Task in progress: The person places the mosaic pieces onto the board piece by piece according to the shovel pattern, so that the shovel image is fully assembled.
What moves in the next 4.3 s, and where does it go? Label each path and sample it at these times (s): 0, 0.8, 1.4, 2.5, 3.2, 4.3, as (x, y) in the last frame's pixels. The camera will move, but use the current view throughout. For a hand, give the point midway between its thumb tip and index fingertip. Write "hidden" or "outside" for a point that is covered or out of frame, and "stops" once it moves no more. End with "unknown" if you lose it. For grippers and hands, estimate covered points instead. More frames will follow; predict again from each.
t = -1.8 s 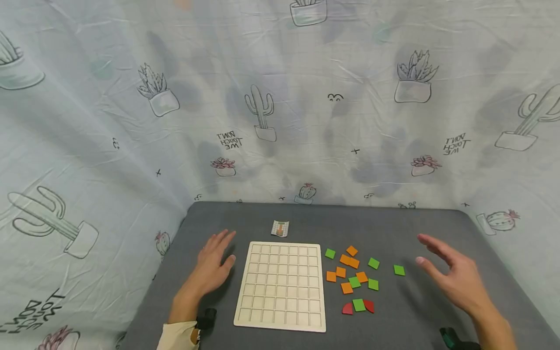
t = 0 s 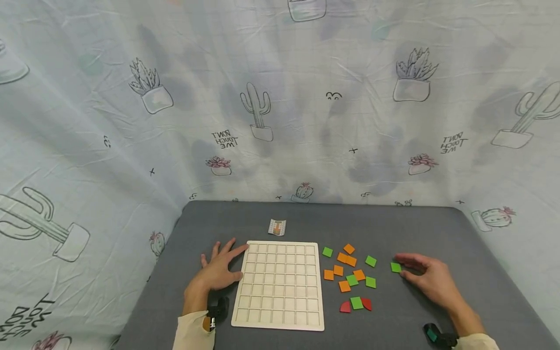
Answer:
green square tile: (396, 267) (378, 252) (340, 239) (287, 224) (272, 240) (271, 248)
right hand: (397, 268) (381, 255) (344, 240) (287, 224) (272, 240) (268, 248)

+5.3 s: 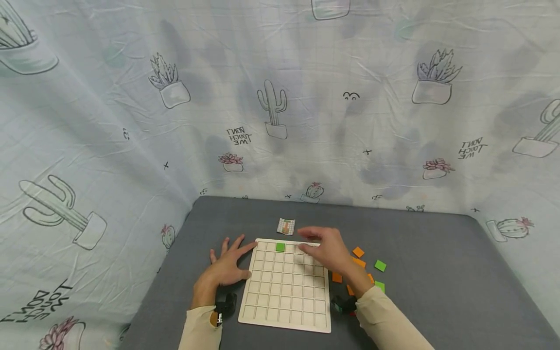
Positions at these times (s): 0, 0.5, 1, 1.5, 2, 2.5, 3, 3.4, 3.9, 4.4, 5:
green square tile: (380, 265) (380, 265) (380, 265) (380, 265) (380, 265) (380, 265) (380, 265) (380, 264) (381, 262) (368, 244) (337, 231)
right hand: (296, 242) (334, 246) (369, 258) (388, 264) (386, 266) (381, 268) (382, 267) (381, 266) (383, 263) (369, 245) (338, 233)

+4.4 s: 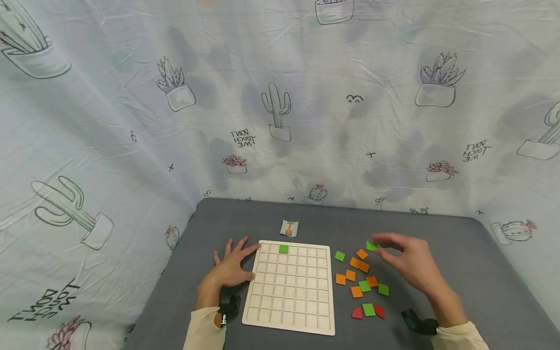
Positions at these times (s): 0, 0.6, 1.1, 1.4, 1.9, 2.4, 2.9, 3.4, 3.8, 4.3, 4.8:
green square tile: (372, 246) (341, 234) (319, 231) (310, 232) (298, 243) (293, 249) stops
right hand: (373, 248) (342, 235) (320, 232) (309, 233) (296, 243) (292, 247) (290, 249) (291, 248) (306, 253) (341, 266) (371, 274)

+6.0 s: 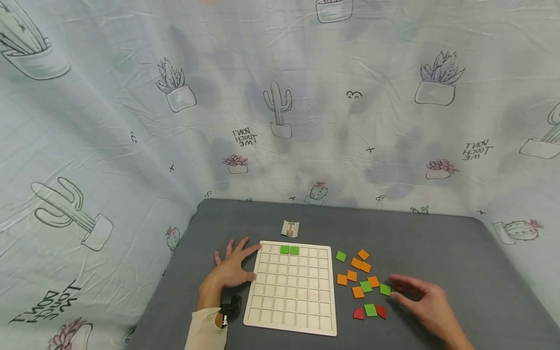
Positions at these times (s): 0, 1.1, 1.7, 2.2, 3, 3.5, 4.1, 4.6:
green square tile: (385, 290) (387, 290) (381, 270) (362, 248) (330, 235) (314, 240) (307, 247) (304, 250)
right hand: (388, 288) (388, 290) (383, 273) (364, 251) (331, 237) (315, 241) (305, 248) (303, 250)

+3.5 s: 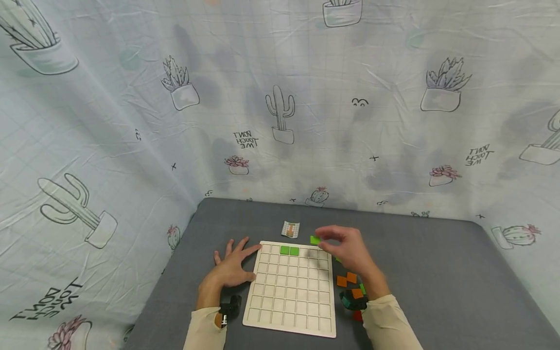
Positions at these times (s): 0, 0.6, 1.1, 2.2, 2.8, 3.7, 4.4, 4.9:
green square tile: (315, 240) (307, 248) (304, 251) stops
right hand: (316, 241) (306, 249) (303, 251) (301, 252) (310, 253) (361, 272) (373, 281) (370, 284)

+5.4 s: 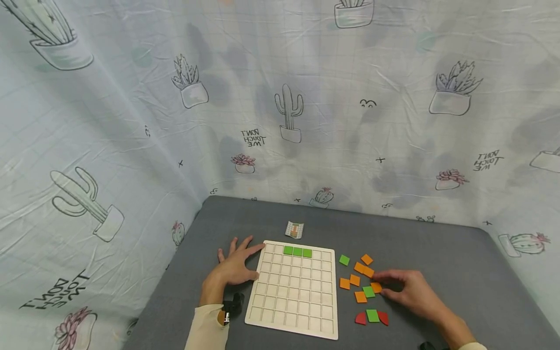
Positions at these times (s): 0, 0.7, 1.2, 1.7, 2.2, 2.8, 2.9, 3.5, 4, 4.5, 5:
orange square tile: (376, 288) (369, 273) (344, 254) (320, 247) (305, 248) (300, 257) (299, 258) stops
right hand: (374, 288) (369, 274) (345, 256) (321, 249) (304, 249) (298, 259) (296, 260) (293, 262) (291, 262) (302, 260) (326, 266)

